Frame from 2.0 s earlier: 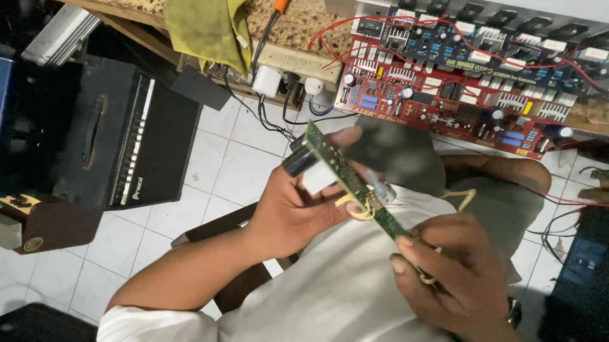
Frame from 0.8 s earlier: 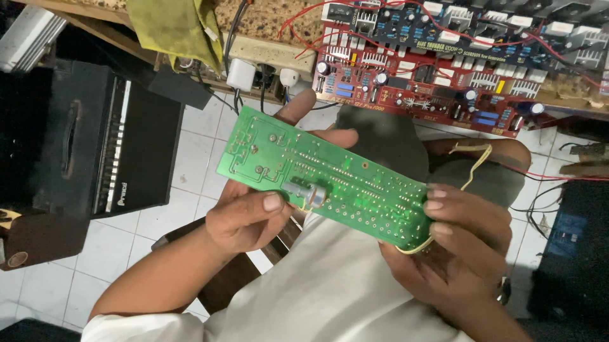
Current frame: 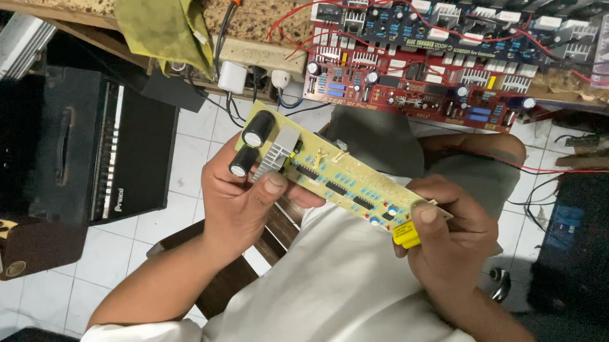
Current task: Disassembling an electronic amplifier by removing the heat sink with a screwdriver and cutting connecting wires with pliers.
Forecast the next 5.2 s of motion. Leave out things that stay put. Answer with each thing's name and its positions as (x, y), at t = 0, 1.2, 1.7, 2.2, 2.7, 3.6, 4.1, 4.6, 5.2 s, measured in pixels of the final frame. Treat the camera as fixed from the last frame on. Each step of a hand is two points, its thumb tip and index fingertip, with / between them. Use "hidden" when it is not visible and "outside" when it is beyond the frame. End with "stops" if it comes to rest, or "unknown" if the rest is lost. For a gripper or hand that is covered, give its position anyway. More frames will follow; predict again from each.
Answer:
green and cream circuit board: (335, 178) (312, 202) (312, 204) (313, 204) (311, 197) (311, 197) (326, 168) (330, 168) (332, 168)
left hand: (280, 182)/(286, 153) (212, 161)/(279, 103) (212, 168)/(283, 105) (215, 166)/(285, 108) (216, 154)/(286, 106) (211, 156)/(287, 106) (263, 154)/(285, 128) (271, 152)/(285, 135) (275, 151)/(286, 141)
right hand: (424, 208)/(414, 200) (371, 252)/(392, 251) (374, 260)/(373, 263) (368, 245)/(365, 248) (365, 244)/(372, 239) (366, 247)/(370, 247) (412, 213)/(395, 200) (414, 206)/(395, 197) (416, 205)/(394, 196)

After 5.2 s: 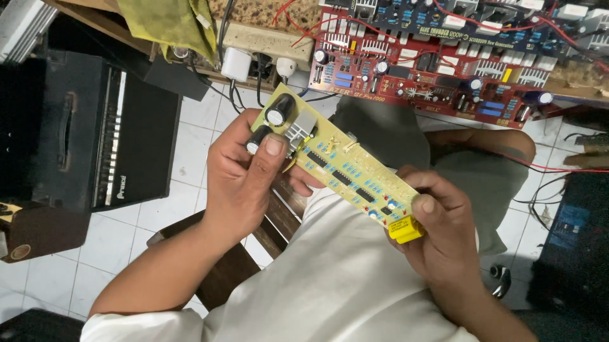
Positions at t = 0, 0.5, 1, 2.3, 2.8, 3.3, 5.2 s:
amplifier boards with long aluminium heat sink: (448, 36) (448, 36) (448, 36) (448, 36) (448, 36) (457, 30) (432, 34)
left hand: (278, 142)/(289, 133) (282, 143)/(291, 133) (283, 143)/(293, 127) (323, 134)/(329, 122) (338, 110)/(338, 103) outside unknown
right hand: (423, 203)/(400, 193) (422, 201)/(397, 192) (412, 199)/(391, 177) outside unknown

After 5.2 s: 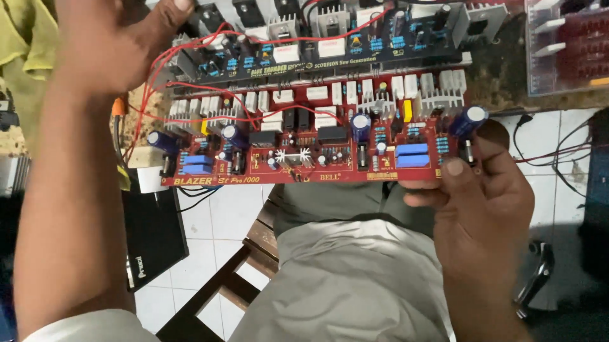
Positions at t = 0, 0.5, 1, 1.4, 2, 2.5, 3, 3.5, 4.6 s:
amplifier boards with long aluminium heat sink: (328, 66) (318, 62) (315, 60) (316, 53) (315, 49) (319, 55) (319, 48) (318, 67) (307, 99)
right hand: (450, 162)/(456, 143) (449, 163)/(456, 145) (530, 196)/(535, 145) (523, 113)/outside (355, 217)/(342, 189) (341, 241)/(346, 201) (349, 252)/(355, 215) (491, 150)/(519, 152) (472, 42)/outside

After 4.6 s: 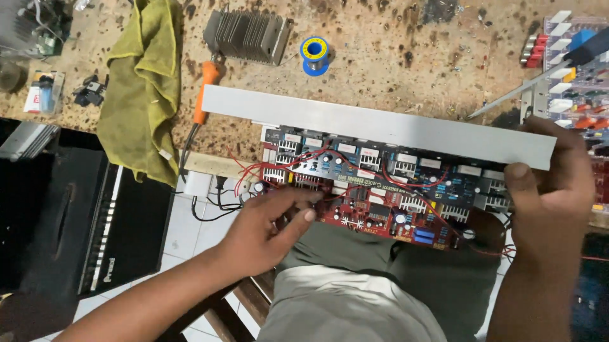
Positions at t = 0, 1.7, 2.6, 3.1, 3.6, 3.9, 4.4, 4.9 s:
amplifier boards with long aluminium heat sink: (381, 166) (466, 185) (392, 104) (384, 110) stops
screwdriver with dark blue handle: (557, 68) (557, 68) (557, 68) (573, 65) (567, 242) outside (477, 313) outside
left hand: (310, 216)/(319, 196) (426, 145)/(403, 172) (386, 69)/(391, 73) (327, 146)/(332, 124) outside outside/(518, 341) outside/(464, 341) (375, 268)/(391, 263)
right hand: (515, 164)/(531, 127) (599, 291)/(600, 295) (483, 216)/(467, 193) (529, 117)/(511, 99) unknown

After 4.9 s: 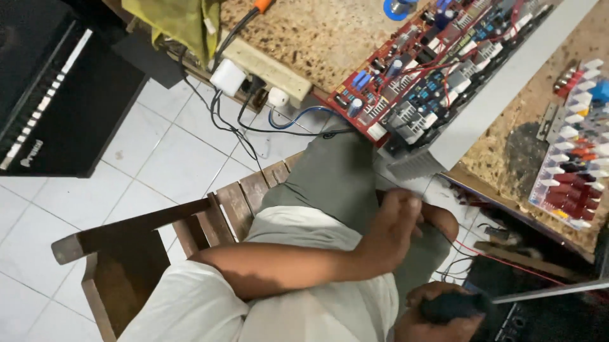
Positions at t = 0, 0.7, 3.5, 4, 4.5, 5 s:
amplifier boards with long aluminium heat sink: (457, 76) (457, 76) (443, 98) (456, 98) (477, 90) (490, 57)
screwdriver with dark blue handle: (500, 300) (465, 272) hidden hidden (550, 219) (488, 223)
left hand: (414, 200)/(415, 205) (386, 174)/(398, 190) (449, 145)/(448, 129) (465, 149)/(456, 135) (480, 139)/(467, 138) (464, 117)/(464, 126)
right hand: (472, 316)/(448, 285) (442, 299)/(431, 282) unknown

